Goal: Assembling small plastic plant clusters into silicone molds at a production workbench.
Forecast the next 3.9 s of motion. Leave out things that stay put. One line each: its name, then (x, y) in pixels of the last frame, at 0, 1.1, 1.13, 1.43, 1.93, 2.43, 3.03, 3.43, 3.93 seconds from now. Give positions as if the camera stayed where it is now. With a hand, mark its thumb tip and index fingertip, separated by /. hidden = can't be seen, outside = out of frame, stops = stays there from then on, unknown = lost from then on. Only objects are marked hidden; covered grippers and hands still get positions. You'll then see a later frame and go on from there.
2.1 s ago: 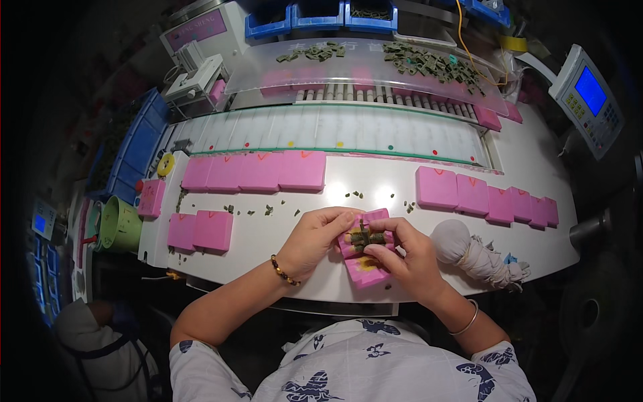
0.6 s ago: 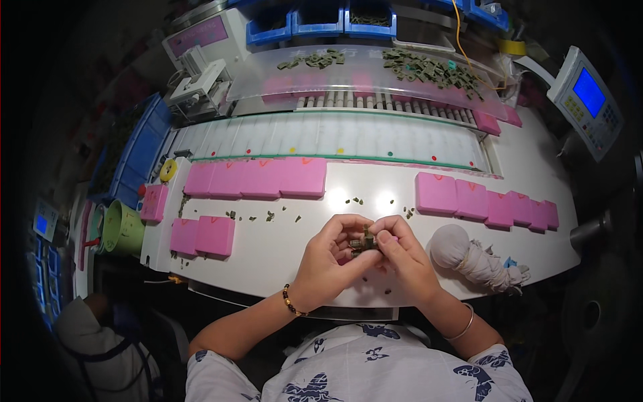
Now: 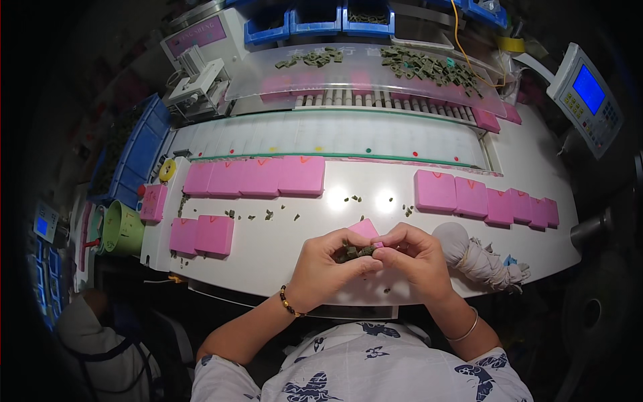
green plastic cluster: (354, 251) (356, 245) (356, 245) (360, 248) (371, 240) (386, 228) (364, 230) (374, 226) (363, 230)
small blue and pink mold insert: (379, 244) (401, 241) (404, 240) (408, 240) (405, 228) (410, 230) (416, 232) (420, 229) hidden
left hand: (373, 263)/(374, 248) (368, 255)/(364, 229) (369, 258)/(365, 233) (369, 260)/(364, 246) (360, 242)/(366, 231) (369, 231)/(374, 224) (357, 234)/(357, 236) (341, 217)/(339, 198) (360, 239)/(357, 230)
right hand: (379, 252)/(377, 245) (370, 248)/(370, 241) (373, 245)/(372, 240) (379, 245)/(380, 248) (373, 218)/(382, 231) (393, 199)/(403, 218) (381, 228)/(377, 230) (383, 226)/(382, 228) (380, 230)/(387, 226)

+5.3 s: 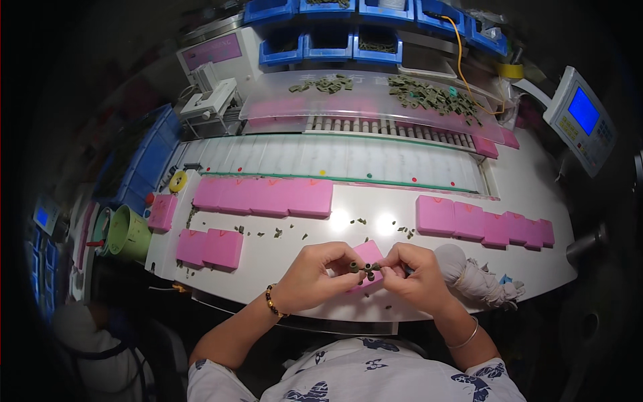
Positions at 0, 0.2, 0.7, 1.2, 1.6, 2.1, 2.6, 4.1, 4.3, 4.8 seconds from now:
pink silicone mold: (366, 264) (366, 264) (366, 264) (371, 266) (373, 254) (367, 261) (367, 259) (369, 268) (368, 257) (371, 262)
small blue and pink mold insert: hidden (402, 269) (410, 259) (417, 251) (424, 237) (431, 221) (437, 206) stops
tied white cloth powder pouch: (473, 277) (473, 277) (473, 277) (473, 277) (473, 277) (473, 277) (473, 277) (428, 233) (441, 274) (447, 274)
left hand: (357, 278)/(359, 269) (352, 276)/(354, 267) (141, 133)/(142, 136) (376, 287)/(372, 245) (374, 254)/(372, 239) (363, 264)/(362, 228) (357, 305)/(356, 219) (361, 305)/(345, 213) (359, 301)/(347, 216) (362, 306)/(351, 217)
right hand: (382, 272)/(383, 270) (373, 272)/(372, 273) (408, 233)/(403, 227) (417, 257)/(412, 239) (399, 289)/(384, 270) (390, 309)/(376, 293) (437, 210)/(434, 199) (399, 250)/(369, 226) (390, 286)/(363, 264) (427, 287)/(399, 268)

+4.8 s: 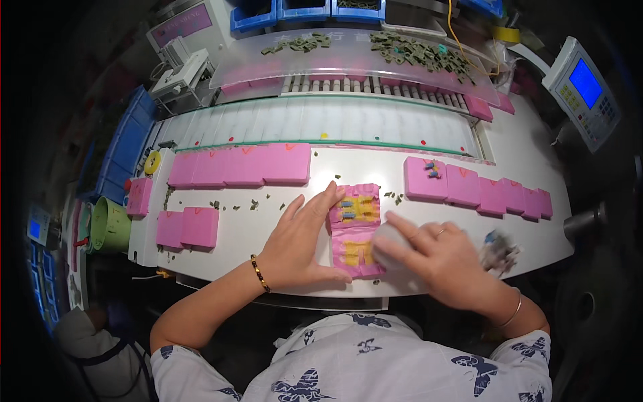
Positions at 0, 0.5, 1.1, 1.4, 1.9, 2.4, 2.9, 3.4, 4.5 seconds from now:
pink silicone mold: (357, 231) (357, 230) (352, 230) (357, 231) (356, 230) (356, 231) (357, 231) (355, 230) (358, 257)
small blue and pink mold insert: (432, 170) (432, 170) (447, 196) (441, 207) (405, 206) (369, 205) (368, 207) (363, 208) (373, 246)
tied white cloth powder pouch: (440, 249) (466, 237) stops
left hand: (348, 281)/(330, 183) (345, 281)/(335, 191) (345, 282)/(334, 192) (347, 283)/(337, 193) (347, 282)/(336, 192) (350, 282)/(339, 190) (351, 282)/(340, 192) (347, 280)/(338, 193) (351, 252)/(350, 221)
right hand: (418, 259)/(386, 239) (445, 170)/(446, 153) (444, 195)/(434, 185) (433, 214)/(436, 204) (423, 230)/(429, 226) (375, 205)/(387, 201) (370, 203)/(381, 196) (358, 200)/(369, 199) (381, 248)/(376, 232)

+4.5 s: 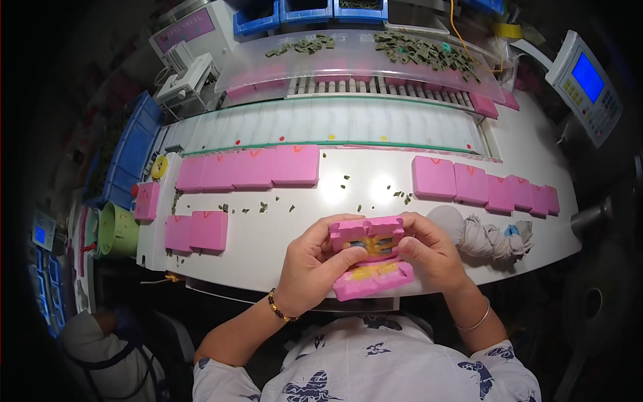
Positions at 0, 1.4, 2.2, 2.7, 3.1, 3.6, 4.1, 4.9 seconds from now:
pink silicone mold: (370, 257) (381, 273) (379, 245) (360, 219) (249, 112) (215, 119) (206, 121) (206, 121)
small blue and pink mold insert: (385, 245) (393, 262) hidden hidden hidden hidden hidden hidden
pink silicone mold: (209, 230) (209, 230) (209, 230) (209, 230) (209, 230) (209, 230) (265, 236) (354, 243)
left hand: (362, 252)/(361, 221) (371, 274)/(368, 245) (352, 237)/(370, 232) (379, 246)/(345, 204) (267, 126)/(245, 114) (225, 153)/(210, 133) (271, 256)/(256, 221) (344, 214)/(349, 217)
right hand: (393, 247)/(387, 232) (396, 262)/(393, 254) (395, 255)/(399, 240) (381, 223)/(390, 213) (391, 226)/(381, 206) (386, 248)/(376, 234) (372, 261)/(370, 246) (377, 276)/(378, 271)

